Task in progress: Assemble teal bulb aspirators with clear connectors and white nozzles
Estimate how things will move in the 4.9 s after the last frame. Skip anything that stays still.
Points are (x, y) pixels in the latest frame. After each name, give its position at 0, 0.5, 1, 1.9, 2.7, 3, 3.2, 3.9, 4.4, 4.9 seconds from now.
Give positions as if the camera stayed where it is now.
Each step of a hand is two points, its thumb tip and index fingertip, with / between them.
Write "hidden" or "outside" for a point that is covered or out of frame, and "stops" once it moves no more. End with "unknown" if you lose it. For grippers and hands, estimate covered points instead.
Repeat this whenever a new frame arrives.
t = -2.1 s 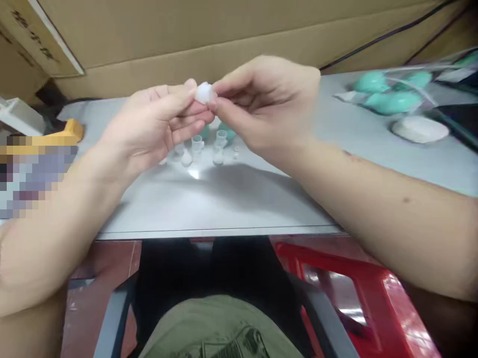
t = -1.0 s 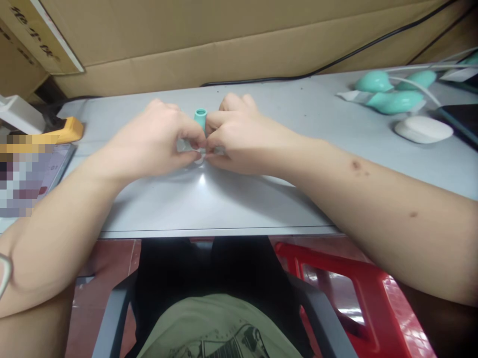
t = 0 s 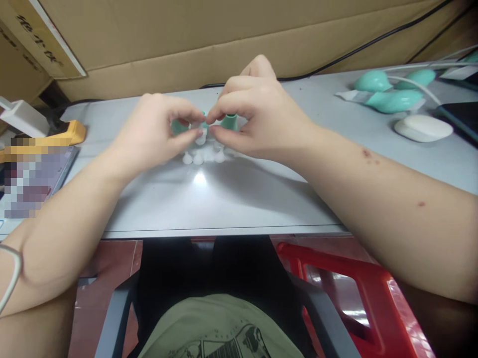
clear connector: (201, 134) (202, 114) (203, 117) (203, 116) (202, 116) (204, 120) (205, 120) (201, 116) stops
left hand: (206, 132)/(206, 133) (211, 115)/(213, 98) (216, 117)/(213, 101) (208, 119)/(214, 105) (213, 115)/(208, 101) (213, 120)/(211, 107) (215, 122)/(215, 108) (213, 119)/(208, 105) stops
right hand: (212, 121)/(207, 135) (213, 112)/(212, 122) (204, 120)/(217, 125) (212, 112)/(227, 111) (200, 112)/(212, 119) (211, 114)/(216, 122) (215, 111)/(221, 122) (203, 110)/(216, 114) (202, 114)/(219, 117) (205, 116)/(220, 119)

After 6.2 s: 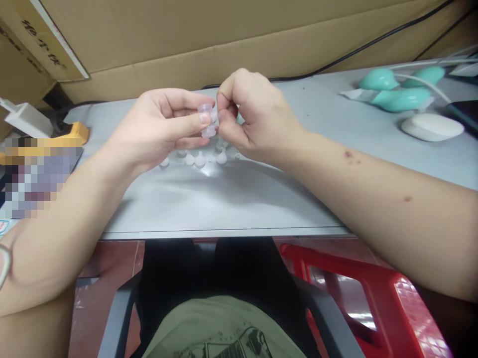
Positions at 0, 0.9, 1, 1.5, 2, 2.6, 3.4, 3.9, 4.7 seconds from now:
clear connector: (208, 119) (204, 118) (205, 118) (207, 118) (199, 116) (177, 111) (199, 143) stops
white nozzle: (190, 159) (190, 159) (190, 159) (190, 159) (190, 159) (190, 159) (190, 159) (189, 157) (193, 120)
left hand: (215, 118)/(216, 110) (211, 116)/(216, 108) (212, 117)/(215, 111) (215, 117)/(214, 106) (208, 116)/(207, 103) (196, 117)/(185, 103) (203, 144)/(204, 143) (188, 155)/(192, 153) (198, 126)/(197, 108)
right hand: (211, 113)/(221, 116) (215, 103)/(222, 117) (214, 107)/(218, 118) (213, 115)/(224, 115) (211, 112)/(212, 126) (211, 124)/(203, 123) (210, 130)/(210, 135) (210, 126)/(208, 139) (193, 116)/(193, 121)

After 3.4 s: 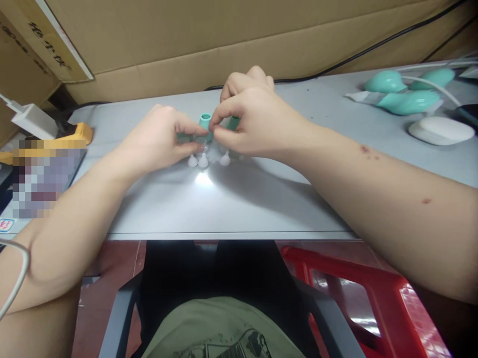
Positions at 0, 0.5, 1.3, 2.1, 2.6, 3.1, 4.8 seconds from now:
white nozzle: (193, 161) (192, 159) (198, 122) (199, 97) (200, 100) (197, 97) (177, 159)
left hand: (206, 147)/(208, 145) (192, 157)/(196, 155) (202, 129)/(201, 111) (198, 99)/(199, 94) (201, 110)/(196, 100) (208, 98)/(199, 94) (169, 159)/(173, 162)
right hand: (214, 132)/(214, 138) (214, 128)/(211, 141) (198, 119)/(198, 124) (199, 103)/(206, 106) (195, 103)/(205, 102) (189, 100)/(207, 100) (202, 158)/(195, 171)

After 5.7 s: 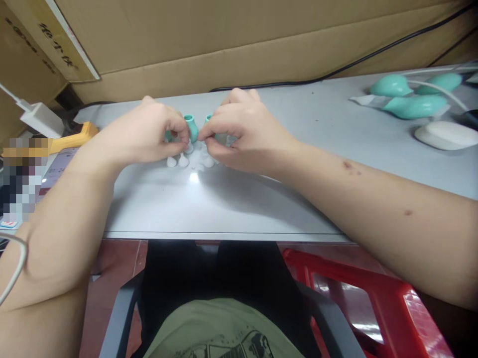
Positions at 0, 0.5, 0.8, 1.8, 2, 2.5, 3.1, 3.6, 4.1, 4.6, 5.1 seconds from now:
clear connector: (187, 145) (204, 120) (203, 120) (203, 120) (204, 122) (205, 120) (204, 115) (205, 112) (203, 117) stops
left hand: (181, 147)/(180, 152) (211, 129)/(197, 128) (226, 126)/(200, 120) (223, 102)/(198, 110) (221, 107)/(198, 113) (215, 103)/(201, 114) (208, 95)/(204, 102) (217, 84)/(204, 101) (208, 94)/(202, 103) (215, 98)/(202, 106) (216, 100)/(202, 109)
right hand: (213, 137)/(198, 148) (172, 121)/(195, 113) (190, 122)/(215, 117) (210, 115)/(215, 126) (210, 117)/(219, 125) (213, 111)/(216, 125) (207, 114)/(217, 112) (216, 110)/(207, 115) (196, 108)/(216, 119) (203, 112)/(209, 113) (194, 111)/(214, 117)

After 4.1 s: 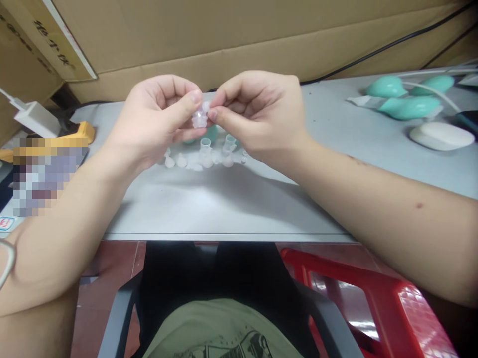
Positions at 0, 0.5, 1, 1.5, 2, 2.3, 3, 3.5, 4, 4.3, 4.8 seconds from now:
clear connector: (201, 115) (201, 117) (200, 119) (203, 119) (204, 118) (201, 117) (165, 97) (179, 144) stops
white nozzle: (170, 161) (170, 161) (170, 161) (170, 161) (170, 161) (170, 161) (170, 161) (170, 161) (170, 161) (170, 161) (168, 141)
left hand: (207, 92)/(200, 102) (214, 96)/(201, 104) (214, 98)/(200, 107) (230, 85)/(205, 108) (225, 96)/(201, 107) (214, 99)/(198, 105) (184, 101)/(169, 101) (176, 145)/(176, 149) (177, 147)/(176, 148) (174, 152)/(171, 146) (166, 141)/(159, 139)
right hand: (194, 106)/(215, 118) (201, 111)/(208, 112) (192, 110)/(213, 116) (203, 123)/(215, 118) (207, 125)/(221, 117) (199, 116)/(209, 117) (191, 95)/(200, 102) (189, 144)/(189, 154) (191, 133)/(188, 147) (187, 132)/(186, 146) (185, 135)/(177, 143)

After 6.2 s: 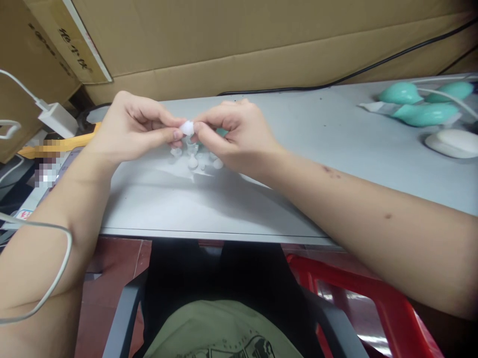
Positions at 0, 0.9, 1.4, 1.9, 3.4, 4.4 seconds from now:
white nozzle: (187, 128) (189, 113) (188, 106) (186, 109) (184, 108) (167, 155)
left hand: (195, 138)/(183, 132) (200, 127)/(181, 121) (200, 115)/(180, 112) (195, 118)/(178, 115) (198, 116)/(176, 115) (159, 153)/(164, 154)
right hand: (193, 120)/(191, 145) (192, 105)/(191, 120) (189, 99)/(194, 112) (187, 100)/(196, 112) (177, 106)/(191, 108) (190, 154)/(185, 162)

